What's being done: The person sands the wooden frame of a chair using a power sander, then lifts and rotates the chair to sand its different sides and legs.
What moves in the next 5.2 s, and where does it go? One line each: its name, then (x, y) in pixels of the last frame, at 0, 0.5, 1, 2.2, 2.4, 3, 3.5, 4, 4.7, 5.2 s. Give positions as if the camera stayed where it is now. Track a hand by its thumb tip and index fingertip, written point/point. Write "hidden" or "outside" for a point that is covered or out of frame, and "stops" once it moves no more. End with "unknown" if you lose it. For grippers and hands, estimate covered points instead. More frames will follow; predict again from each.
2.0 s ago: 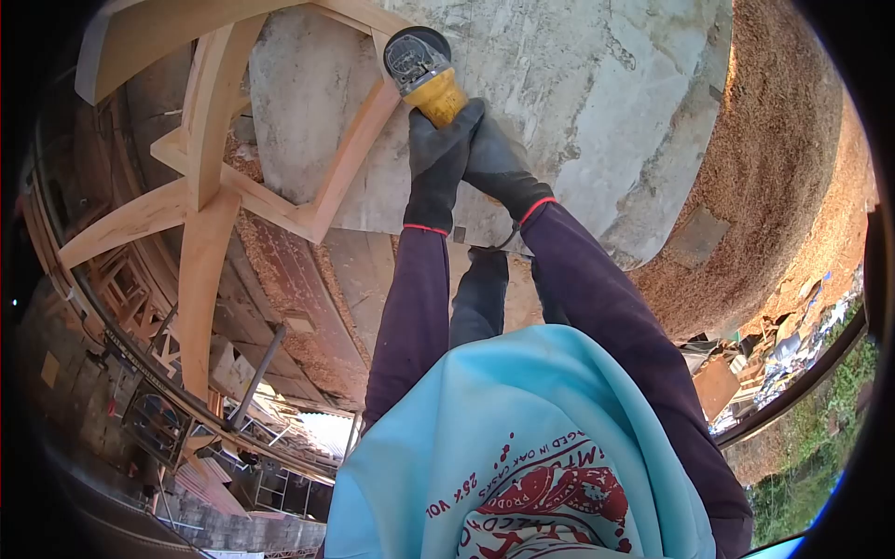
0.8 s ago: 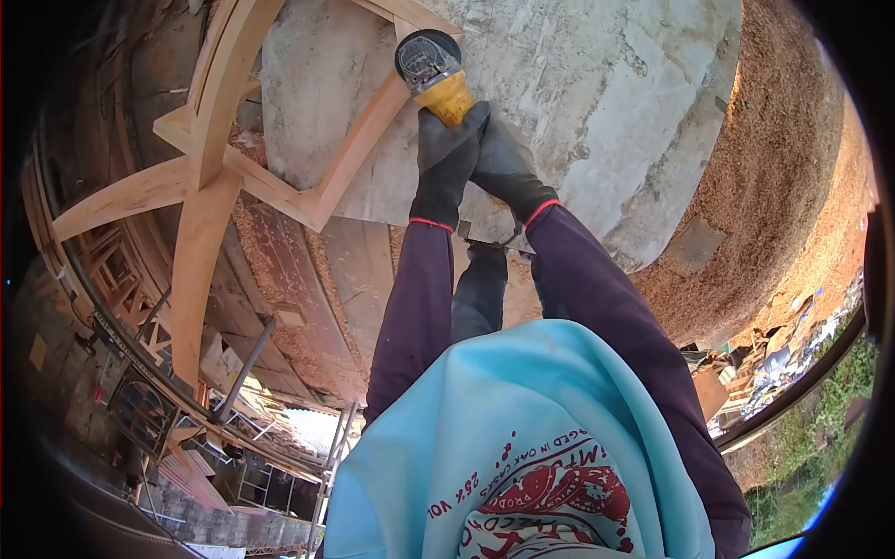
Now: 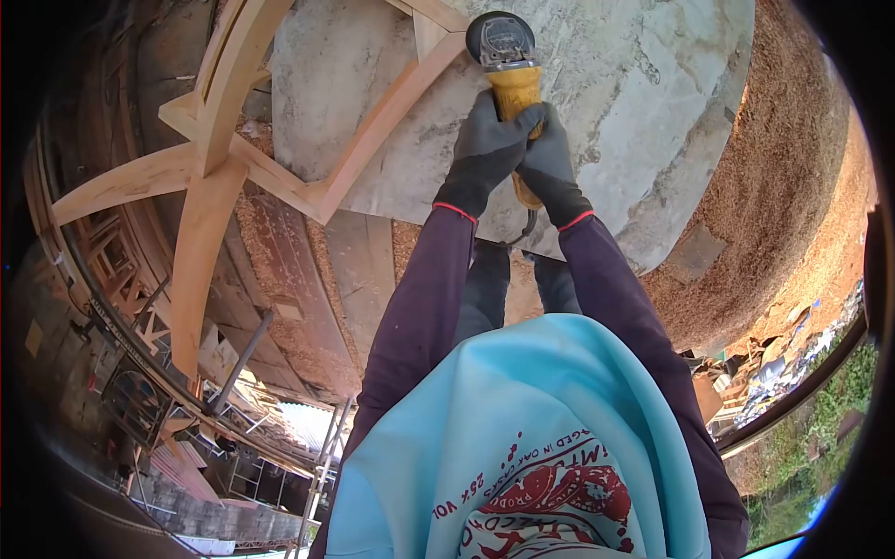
yellow power sander: (515, 98) (615, 138) (618, 148) (509, 112) (492, 104) (468, 116) (383, 199) (450, 138) (465, 109) (384, 200)
left hand: (523, 108)/(499, 99) (461, 85)/(458, 31) (473, 73)/(473, 28) (428, 154)/(393, 127) (452, 162)/(452, 141) (481, 119)/(466, 121) (391, 199)/(392, 191) (465, 143)/(449, 138) (481, 111)/(466, 114) (391, 202)/(394, 197)
right hand: (492, 133)/(521, 112) (583, 163)/(600, 154) (584, 175)/(602, 163) (478, 145)/(496, 124) (471, 152)/(488, 126) (470, 153)/(484, 127) (403, 221)/(409, 195) (450, 176)/(468, 145) (470, 146)/(484, 121) (402, 228)/(410, 198)

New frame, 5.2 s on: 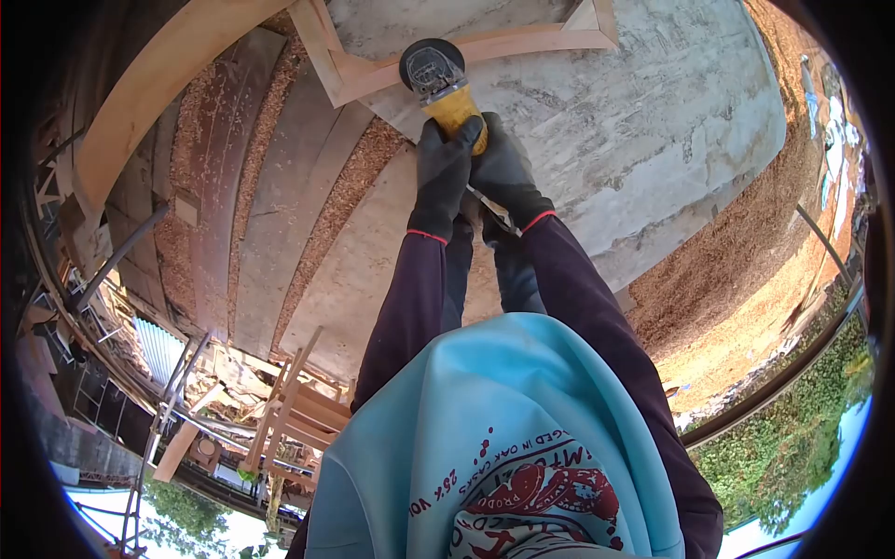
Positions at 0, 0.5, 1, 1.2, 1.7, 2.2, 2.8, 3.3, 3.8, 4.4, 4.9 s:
yellow power sander: (454, 113) (458, 108) (594, 88) (602, 89) (595, 86) (571, 92) (601, 88) (591, 89) (609, 93) (593, 88) (596, 93)
left hand: (477, 119)/(463, 117) (479, 113)/(467, 108) (614, 100)/(591, 90) (621, 102)/(598, 92) (616, 97)/(591, 88) (598, 103)/(579, 93) (633, 112)/(610, 93) (622, 113)/(595, 94) (632, 116)/(607, 96) (628, 113)/(602, 93) (622, 119)/(602, 100)
right hand: (454, 152)/(476, 129) (461, 146)/(480, 126) (576, 112)/(591, 103) (581, 114)/(597, 103) (581, 110)/(595, 101) (563, 124)/(578, 115) (583, 118)/(598, 113) (574, 120)/(592, 115) (591, 116)/(606, 113) (572, 116)/(589, 110) (578, 121)/(595, 116)

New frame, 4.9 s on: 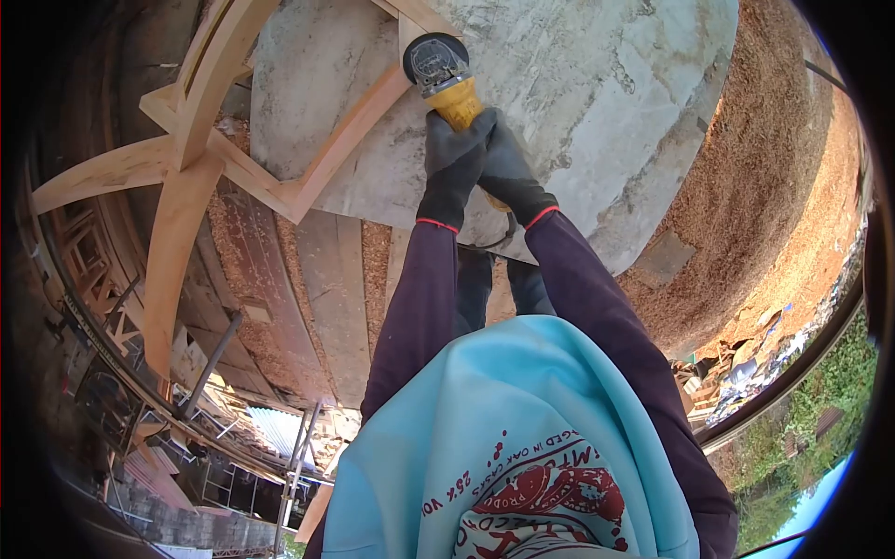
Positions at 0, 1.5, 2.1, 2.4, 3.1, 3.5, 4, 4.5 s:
yellow power sander: (456, 105) (463, 104) (363, 179) (432, 120) (409, 149) (332, 226) (365, 185) (472, 90)
left hand: (493, 112)/(471, 103) (487, 109)/(458, 106) (378, 174)/(370, 177) (454, 123)/(428, 124) (428, 150)/(409, 153) (345, 219)/(340, 217) (383, 181)/(372, 181) (499, 97)/(465, 97)
right hand: (451, 145)/(476, 122) (456, 145)/(479, 119) (380, 210)/(397, 184) (431, 162)/(451, 136) (416, 185)/(431, 157) (350, 254)/(360, 224) (382, 218)/(398, 188) (469, 129)/(488, 108)

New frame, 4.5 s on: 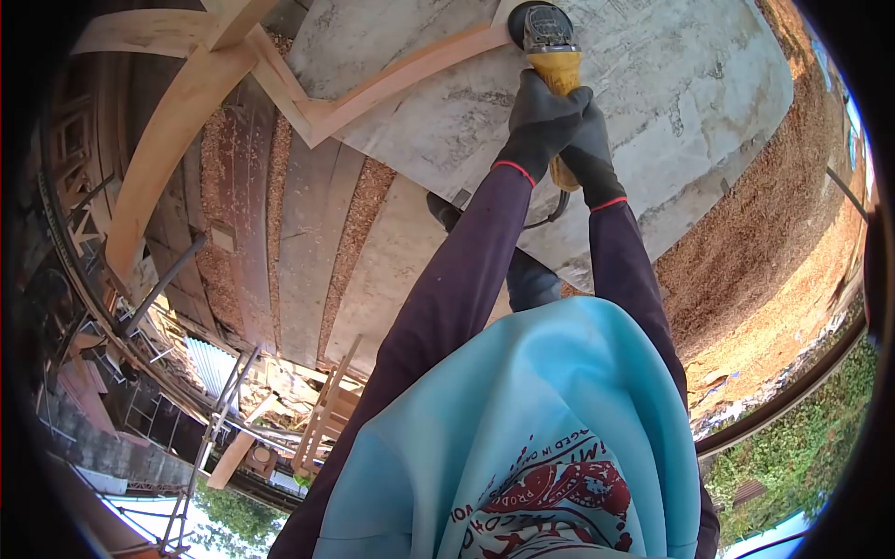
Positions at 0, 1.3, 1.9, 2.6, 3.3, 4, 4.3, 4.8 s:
yellow power sander: (557, 77) (455, 102) (526, 87) (515, 146) (640, 186) (565, 110) (509, 92) (530, 85)
left hand: (584, 93)/(546, 80) (488, 109)/(458, 106) (551, 99)/(517, 89) (427, 133)/(416, 101) (526, 61)/(549, 16) (575, 133)/(556, 108) (541, 109)/(524, 100) (564, 98)/(535, 91)
right hand: (540, 110)/(560, 99) (455, 139)/(482, 122) (509, 123)/(532, 107) (486, 183)/(510, 162) (605, 202)/(620, 194) (545, 133)/(564, 120) (504, 121)/(521, 110) (512, 117)/(531, 107)

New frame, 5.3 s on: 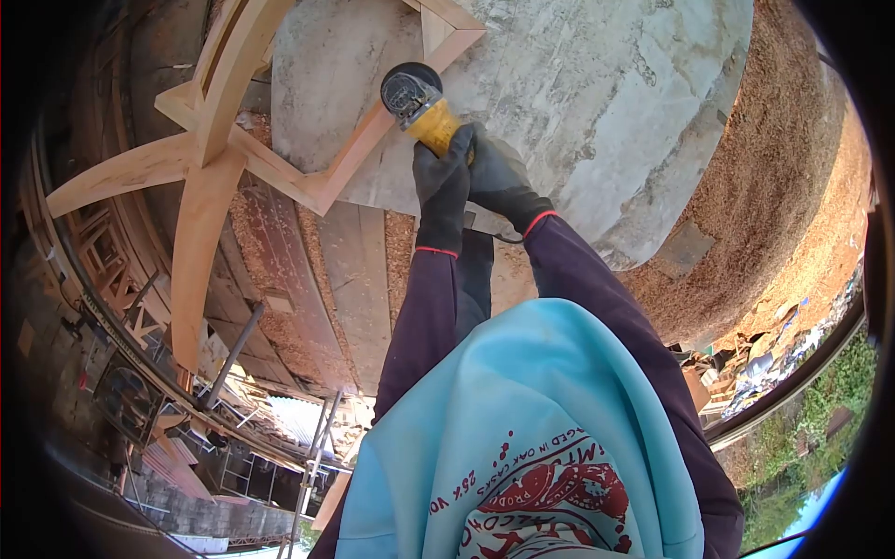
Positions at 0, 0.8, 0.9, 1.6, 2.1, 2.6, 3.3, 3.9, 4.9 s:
yellow power sander: (436, 129) (436, 137) (448, 126) (438, 135) (476, 102) (490, 100) (472, 110) (482, 92) (425, 130)
left hand: (468, 125)/(450, 125) (462, 131)/(450, 137) (473, 123)/(458, 128) (463, 130)/(450, 135) (509, 102)/(485, 105) (521, 103)/(493, 103) (502, 104)/(483, 104) (516, 90)/(497, 91) (448, 129)/(432, 134)
right hand: (450, 164)/(469, 140) (447, 177)/(468, 144) (456, 166)/(473, 135) (449, 171)/(468, 141) (480, 138)/(499, 112) (489, 132)/(507, 111) (478, 145)/(494, 120) (488, 130)/(505, 107) (435, 164)/(455, 141)

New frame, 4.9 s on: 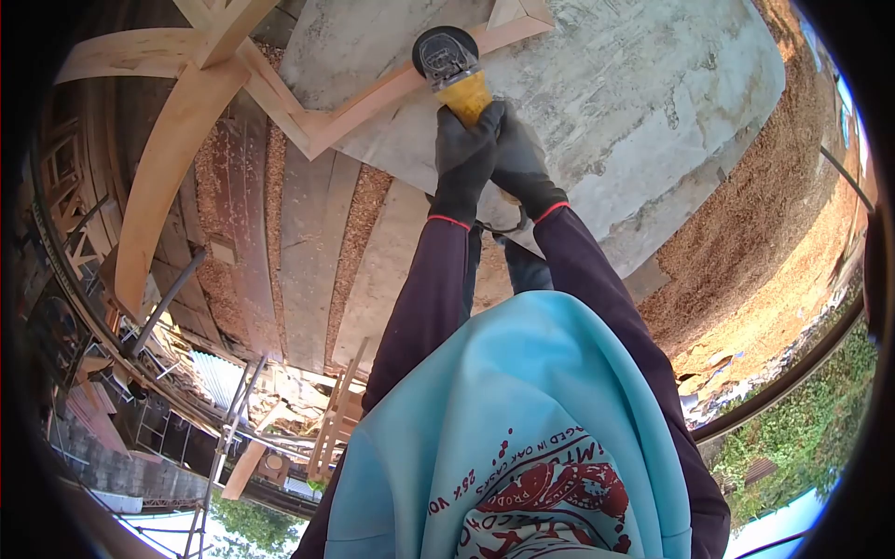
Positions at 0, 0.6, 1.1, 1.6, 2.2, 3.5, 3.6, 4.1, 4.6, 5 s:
yellow power sander: (466, 98) (496, 98) (364, 166) (567, 85) (380, 165) (648, 172) (647, 181) (649, 181) (626, 166) (615, 167)
left hand: (495, 104)/(470, 104) (526, 102)/(494, 98) (381, 160)/(374, 159) (594, 97)/(556, 86) (399, 164)/(390, 160) (522, 54)/(538, 14) (519, 61)/(539, 16) (532, 63)/(558, 24) (529, 62)/(562, 26) (529, 57)/(554, 26)
right hand: (467, 134)/(490, 118) (491, 134)/(512, 111) (378, 191)/(395, 166) (551, 115)/(568, 98) (394, 190)/(412, 168) (618, 182)/(632, 178) (618, 188)/(631, 185) (623, 190)/(636, 184) (599, 181)/(618, 173) (586, 179)/(606, 170)

